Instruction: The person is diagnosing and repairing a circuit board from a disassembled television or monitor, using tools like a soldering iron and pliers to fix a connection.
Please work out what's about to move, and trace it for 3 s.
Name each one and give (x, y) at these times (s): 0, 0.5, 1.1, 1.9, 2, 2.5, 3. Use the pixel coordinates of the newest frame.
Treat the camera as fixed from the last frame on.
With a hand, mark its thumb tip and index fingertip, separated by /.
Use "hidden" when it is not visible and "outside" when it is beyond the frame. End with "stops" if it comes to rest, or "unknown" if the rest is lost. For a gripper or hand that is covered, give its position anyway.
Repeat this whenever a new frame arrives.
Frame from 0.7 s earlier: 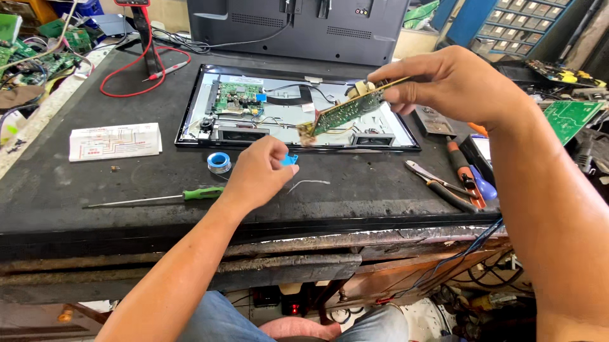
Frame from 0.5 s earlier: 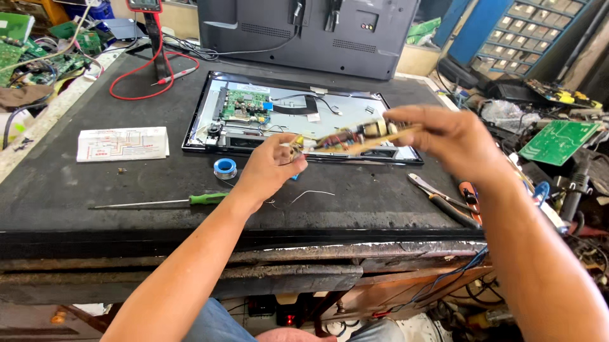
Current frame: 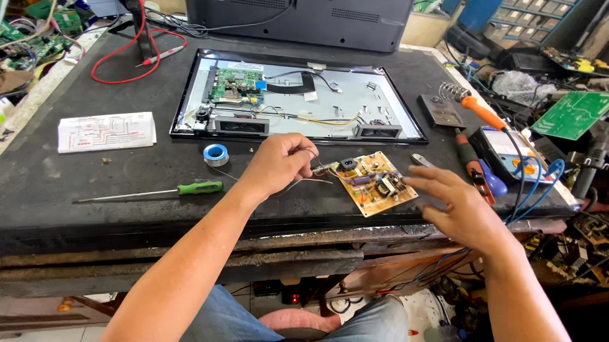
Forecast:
yellow-brown power supply circuit board with attached wires: (374, 182) (374, 182) (385, 183) (388, 185) (383, 187) (390, 169) (390, 152)
left hand: (311, 156)/(317, 158) (336, 132)/(339, 131) (345, 164)/(350, 149) (355, 148)/(351, 152) (358, 156)/(355, 162) (364, 183)/(357, 185) (360, 179)/(355, 182)
right hand: (417, 210)/(399, 184) (348, 143)/(346, 142) (403, 146)/(405, 143) (410, 159)/(411, 162) (399, 158)/(404, 165) (408, 145)/(412, 148) (427, 147)/(424, 153)

